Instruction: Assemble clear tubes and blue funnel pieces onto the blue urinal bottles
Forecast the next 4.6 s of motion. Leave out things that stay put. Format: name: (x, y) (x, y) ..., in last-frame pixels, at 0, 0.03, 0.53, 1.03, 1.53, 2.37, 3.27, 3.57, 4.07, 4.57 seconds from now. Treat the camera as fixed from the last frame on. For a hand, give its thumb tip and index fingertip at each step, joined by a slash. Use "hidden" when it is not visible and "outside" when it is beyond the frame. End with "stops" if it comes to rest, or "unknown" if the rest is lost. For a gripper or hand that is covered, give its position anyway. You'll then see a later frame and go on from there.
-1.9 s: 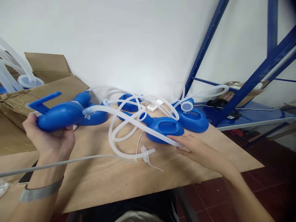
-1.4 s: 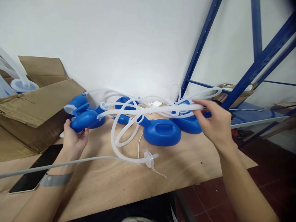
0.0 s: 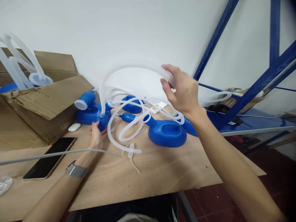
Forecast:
blue funnel piece with handle: (103, 122) (103, 122) (110, 124) stops
clear corrugated tube: (136, 64) (136, 67) (147, 96) (152, 101) (152, 100) (147, 99) (153, 101) (155, 101) (153, 100) (156, 101)
clear lid with strap: (131, 150) (131, 150) (131, 150) (158, 139) (143, 118) (146, 126) (149, 126) (150, 126) stops
left hand: (101, 119)/(99, 119) (102, 119)/(98, 119) (121, 136)/(119, 133) (143, 143)/(147, 137) (134, 117)/(135, 119) (142, 129)/(144, 128) (149, 130)/(143, 130) (149, 132)/(142, 131) (150, 133)/(146, 129) (147, 132)/(144, 130)
right hand: (163, 80)/(161, 66) (164, 84)/(163, 71) (164, 119)/(162, 113) (163, 126)/(166, 118) (162, 127)/(164, 120) (163, 129)/(164, 122) (162, 130)/(163, 123) stops

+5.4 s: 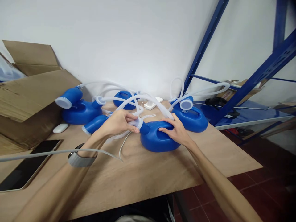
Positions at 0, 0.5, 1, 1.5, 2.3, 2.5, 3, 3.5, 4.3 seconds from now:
clear lid with strap: (138, 123) (138, 124) (141, 119) (143, 119) hidden hidden hidden (137, 122) hidden
left hand: (141, 133)/(140, 120) (142, 126)/(138, 126) (144, 124)/(147, 122) (149, 119)/(146, 119) (146, 122)/(147, 122) (147, 121)/(147, 122) (145, 120)/(143, 122) (146, 126)/(141, 121) unknown
right hand: (158, 127)/(159, 121) (157, 127)/(159, 121) (157, 128)/(153, 122) (156, 132)/(148, 128) (154, 134)/(147, 128) (153, 134)/(147, 130) (152, 133)/(147, 129) (154, 129)/(154, 120) (156, 129)/(155, 123)

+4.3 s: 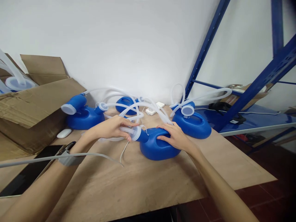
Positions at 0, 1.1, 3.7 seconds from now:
blue funnel piece with handle: (96, 130) (96, 130) (85, 126)
clear corrugated tube: hidden (144, 104) (136, 104)
blue urinal bottle: (160, 144) (159, 145) (166, 136)
clear lid with strap: hidden (136, 135) (162, 115)
right hand: (157, 136)/(156, 129) (156, 136)/(155, 129) (172, 127)/(172, 121)

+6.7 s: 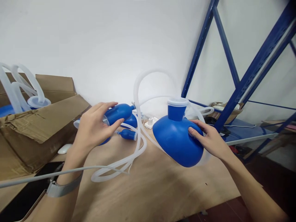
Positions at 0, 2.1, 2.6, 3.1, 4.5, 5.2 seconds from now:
blue funnel piece with handle: (118, 113) hidden hidden hidden (217, 155) hidden
clear corrugated tube: (155, 71) hidden (197, 103) hidden (187, 147) (185, 145)
blue urinal bottle: (179, 139) hidden (231, 144) hidden (215, 134) (200, 141)
clear lid with strap: (178, 102) hidden (245, 112) hidden (208, 110) hidden
left hand: (122, 117)/(118, 105) (149, 173)/(155, 149) (148, 172)/(152, 151) (148, 173)/(153, 153) stops

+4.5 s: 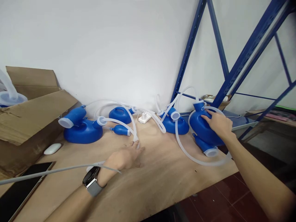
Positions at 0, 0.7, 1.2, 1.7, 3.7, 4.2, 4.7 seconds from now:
clear corrugated tube: (179, 139) (178, 136) hidden hidden hidden (191, 99) (191, 99)
blue urinal bottle: (204, 125) (191, 132) hidden hidden (184, 131) stops
blue urinal bottle with lid: (175, 124) (175, 124) (175, 124) (175, 124) (155, 111) (136, 158) (132, 153)
small blue funnel piece: (173, 113) (173, 113) (173, 113) (173, 113) (185, 86) (137, 129) (136, 133)
clear corrugated tube: (158, 121) (158, 121) (158, 121) (158, 121) (125, 105) (86, 156) (51, 151)
left hand: (140, 167)/(144, 148) (139, 167)/(145, 148) (126, 149)/(132, 147) (124, 143)/(133, 135) (140, 140)/(140, 128) unknown
right hand: (202, 113)/(207, 111) (183, 117)/(186, 118) unknown

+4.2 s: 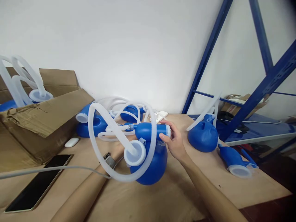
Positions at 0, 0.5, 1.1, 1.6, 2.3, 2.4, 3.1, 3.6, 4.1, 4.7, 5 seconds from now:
blue urinal bottle with lid: (150, 163) (143, 155) (143, 158) (144, 160) (144, 161) (144, 161) (144, 160) (146, 160) (145, 162) (144, 162) (146, 158)
small blue funnel piece: (150, 131) (148, 134) (148, 139) (150, 140) (148, 143) (148, 142) (149, 142) (150, 141) (149, 143) (148, 142) (148, 138)
clear corrugated tube: (99, 154) (69, 145) (71, 140) (59, 150) (54, 147) (53, 149) (49, 159) (56, 168) (54, 162) (60, 164) (63, 159)
right hand: (158, 133)/(159, 123) (155, 141)/(160, 129) (156, 144)/(157, 131) (159, 144)/(159, 131) (159, 149)/(157, 133) (158, 148)/(157, 133) (160, 145)/(157, 133) (161, 144)/(159, 132) (158, 147)/(158, 133) (156, 144)/(159, 133) (156, 142)/(159, 130)

